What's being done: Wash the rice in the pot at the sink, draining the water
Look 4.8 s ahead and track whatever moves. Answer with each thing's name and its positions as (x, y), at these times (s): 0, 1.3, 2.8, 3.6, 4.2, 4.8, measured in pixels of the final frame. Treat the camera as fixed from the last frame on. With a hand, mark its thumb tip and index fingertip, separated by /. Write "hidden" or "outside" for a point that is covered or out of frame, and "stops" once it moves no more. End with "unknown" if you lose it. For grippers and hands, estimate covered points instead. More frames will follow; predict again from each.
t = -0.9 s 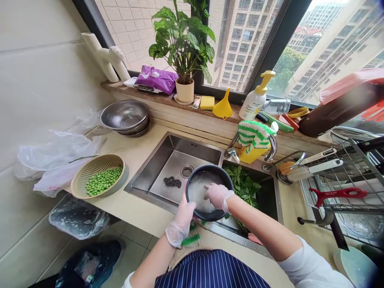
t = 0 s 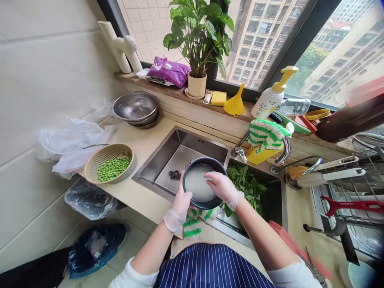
copper-colored rice cooker pot with dark interior: (205, 183) (190, 182) (192, 173) (195, 168) (196, 167) (197, 166)
left hand: (195, 193)/(182, 174) (178, 194)/(173, 170) (184, 187)/(184, 163) (187, 184)/(188, 162) (188, 183)/(190, 163) (189, 184)/(192, 164)
right hand: (210, 183)/(204, 178) (200, 208)/(201, 191) (200, 199)/(201, 185) (201, 196)/(201, 181) (201, 195)/(202, 180) (201, 194)/(203, 179)

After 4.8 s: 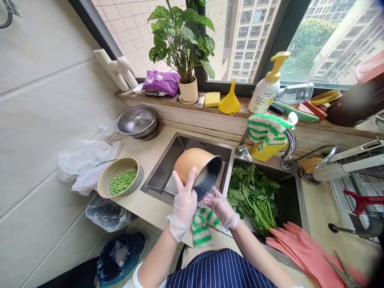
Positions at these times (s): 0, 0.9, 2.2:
left hand: (190, 191)/(192, 171) (193, 192)/(196, 172) (196, 196)/(200, 178)

